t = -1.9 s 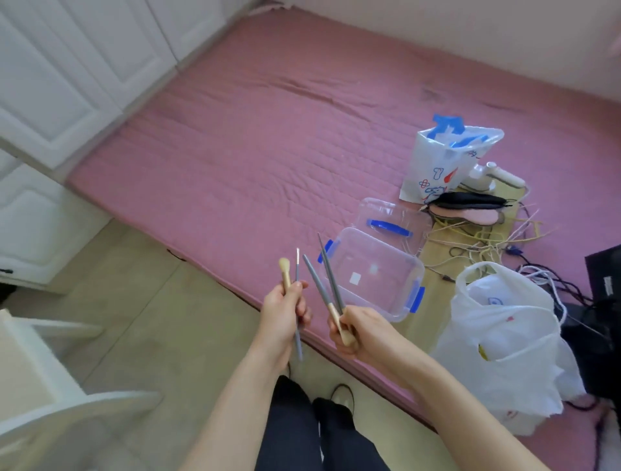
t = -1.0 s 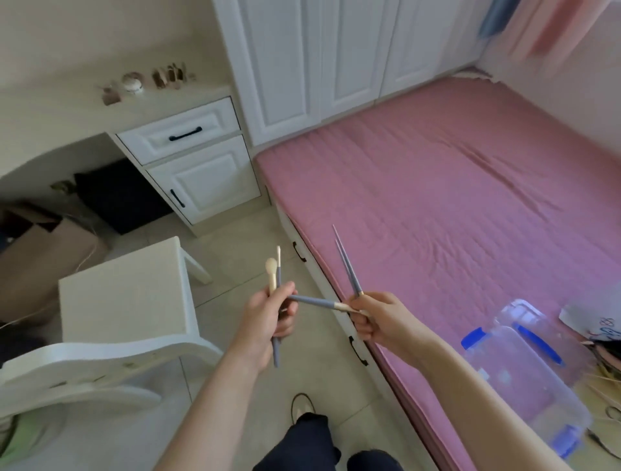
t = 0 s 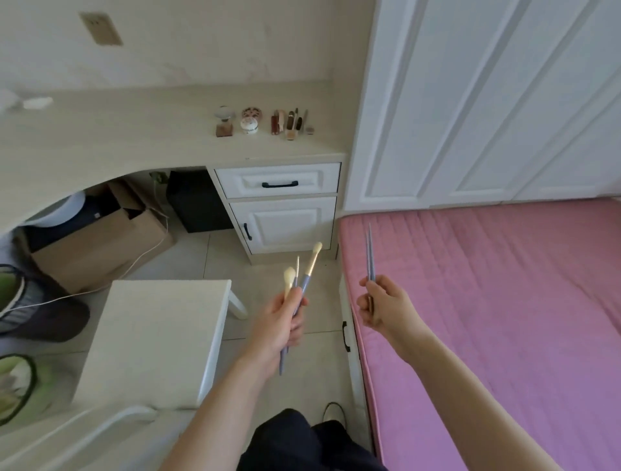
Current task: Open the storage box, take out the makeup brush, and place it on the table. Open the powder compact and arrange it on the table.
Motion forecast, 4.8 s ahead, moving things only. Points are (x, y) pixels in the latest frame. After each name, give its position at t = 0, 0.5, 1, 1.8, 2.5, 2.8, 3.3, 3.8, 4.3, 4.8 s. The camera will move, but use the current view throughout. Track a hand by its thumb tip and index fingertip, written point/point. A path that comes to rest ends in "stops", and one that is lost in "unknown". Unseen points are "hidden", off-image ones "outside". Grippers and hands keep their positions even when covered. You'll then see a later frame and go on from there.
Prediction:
bunch of grey-handled makeup brushes: (293, 303) (265, 194) (267, 124) (312, 110) (320, 116) stops
pair of grey-handled makeup brushes: (371, 272) (314, 184) (303, 126) (333, 119) (331, 124) (330, 121) stops
left hand: (301, 289)/(307, 309) (270, 195)/(280, 195) (274, 125)/(280, 128) (320, 115)/(319, 113) (321, 121)/(323, 124) unknown
right hand: (365, 285)/(358, 288) (314, 190)/(307, 188) (299, 121)/(292, 119) (330, 111)/(326, 114) (325, 120)/(333, 120) (327, 114)/(328, 116) (312, 98)/(315, 98) (267, 101)/(267, 98) (225, 109)/(231, 106) (218, 109)/(230, 105)

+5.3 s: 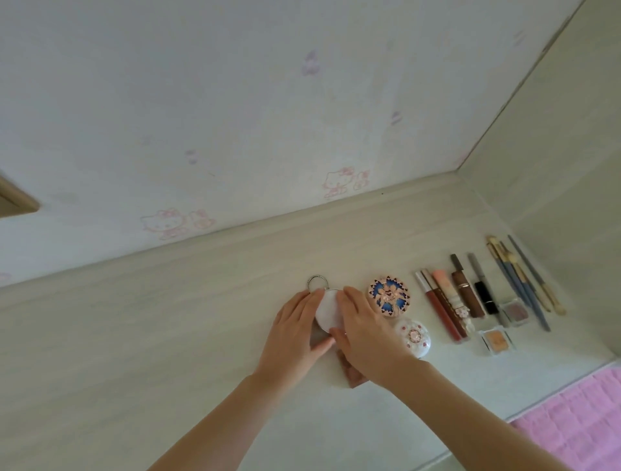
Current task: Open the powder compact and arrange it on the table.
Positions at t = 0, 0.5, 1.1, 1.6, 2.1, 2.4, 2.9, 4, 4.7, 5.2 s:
round silver powder compact: (330, 310) (327, 307) (268, 395) outside (119, 464) (127, 426) (146, 430) (152, 429) (150, 422) (142, 438)
left hand: (337, 335)/(321, 292) (331, 331)/(318, 286) (271, 422)/(260, 366) outside outside/(103, 436) (135, 447)/(109, 408) (136, 437)/(132, 402) (142, 446)/(142, 400) (149, 458)/(139, 390) (149, 461)/(142, 393)
right hand: (329, 324)/(335, 287) (332, 314)/(331, 285) (278, 407)/(271, 374) outside (146, 464)/(132, 444) (160, 424)/(142, 420) (147, 450)/(155, 419) (159, 455)/(153, 399) (167, 444)/(164, 393) outside/(116, 411)

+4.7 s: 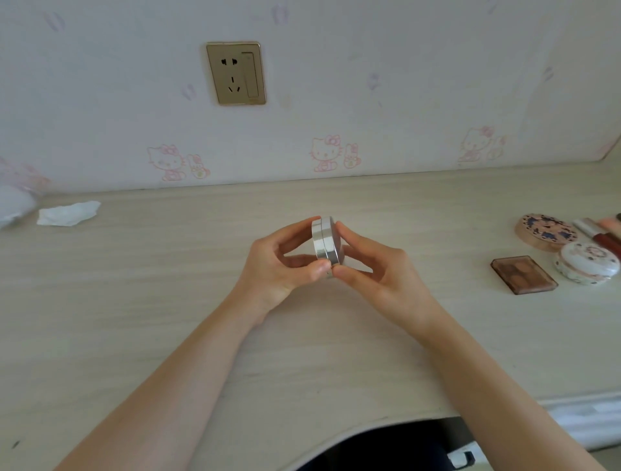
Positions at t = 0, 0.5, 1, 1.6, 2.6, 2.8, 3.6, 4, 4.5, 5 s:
round silver powder compact: (327, 243) (329, 239) (323, 235) (331, 240) (328, 239) (327, 241) (336, 241) (336, 256) (341, 271) (337, 269)
left hand: (328, 264)/(319, 219) (331, 262)/(323, 220) (326, 257)/(318, 218) (339, 270)/(329, 222) (323, 250)/(333, 231) (321, 247)/(331, 230) (338, 264)/(325, 228) (346, 280)/(343, 241) (350, 304)/(341, 245) (337, 281)/(317, 247)
right hand: (337, 269)/(339, 226) (322, 275)/(317, 205) (320, 267)/(308, 206) (327, 273)/(321, 211) (325, 263)/(328, 231) (321, 269)/(316, 223) (345, 244)/(318, 209) (344, 252)/(310, 230) (345, 252)/(319, 248) (332, 256)/(320, 244)

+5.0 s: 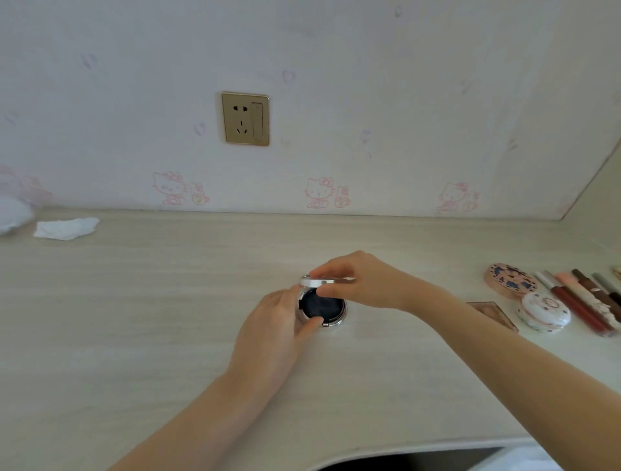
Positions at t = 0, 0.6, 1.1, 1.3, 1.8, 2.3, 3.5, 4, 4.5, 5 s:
round silver powder compact: (322, 302) (326, 301) (323, 291) (321, 290) (319, 287) (312, 287) (290, 245) (293, 240) (288, 237) (285, 236)
left hand: (321, 313)/(304, 280) (327, 317)/(330, 304) (317, 325)/(319, 314) (315, 322)/(314, 313) (318, 321)/(311, 289) (319, 317)/(304, 286) (295, 269)/(292, 251) (293, 262)/(285, 239) (289, 258)/(284, 240) (284, 254)/(276, 233)
right hand: (318, 289)/(308, 277) (341, 287)/(326, 275) (331, 256)/(316, 250) (329, 253)/(320, 249) (331, 254)/(336, 242) (321, 317)/(338, 269) (297, 265)/(310, 232) (293, 246)/(312, 209) (303, 217)/(292, 208) (296, 211)/(292, 208)

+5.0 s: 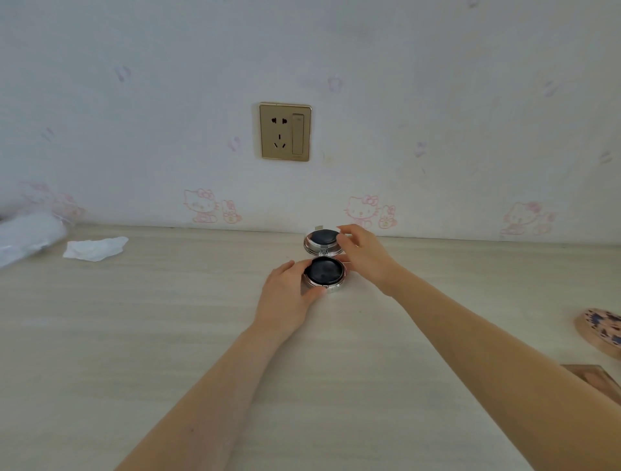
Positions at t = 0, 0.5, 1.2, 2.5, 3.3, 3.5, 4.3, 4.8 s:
rose-gold compact with blue patterned lid: (602, 330) (602, 330) (602, 330) (602, 325) (502, 289) (463, 306) (397, 328) (402, 345)
left hand: (323, 285)/(314, 259) (325, 285)/(316, 261) (369, 314)/(367, 287) outside/(599, 326) (515, 294)/(482, 278) (465, 304)/(445, 292) (400, 353)/(396, 308) (410, 378)/(398, 317)
right hand: (338, 235)/(333, 231) (345, 246)/(343, 232) (448, 317)/(437, 289) outside (549, 300)/(526, 292) (494, 320)/(479, 310) (409, 366)/(408, 328) (407, 363)/(394, 336)

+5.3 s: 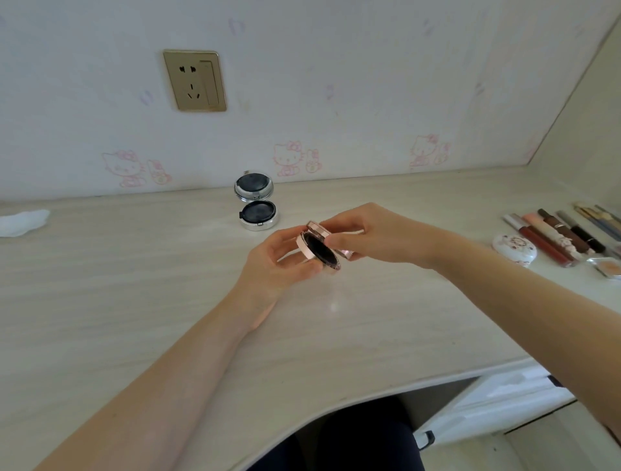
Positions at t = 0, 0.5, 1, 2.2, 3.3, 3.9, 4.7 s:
rose-gold compact with blue patterned lid: (322, 247) (316, 248) (311, 256) (312, 246) (312, 245) (313, 231) (311, 205)
left hand: (322, 267)/(312, 231) (321, 271)/(313, 240) (320, 282)/(310, 257) (315, 276)/(310, 259) (322, 270)/(313, 252) (321, 255)/(313, 235) (310, 223)/(310, 214)
right hand: (325, 237)/(307, 238) (314, 224)/(307, 226) (308, 228)/(300, 234) (314, 209)/(305, 213) (328, 265)/(333, 235) (328, 259)/(323, 236) (323, 225)/(314, 213)

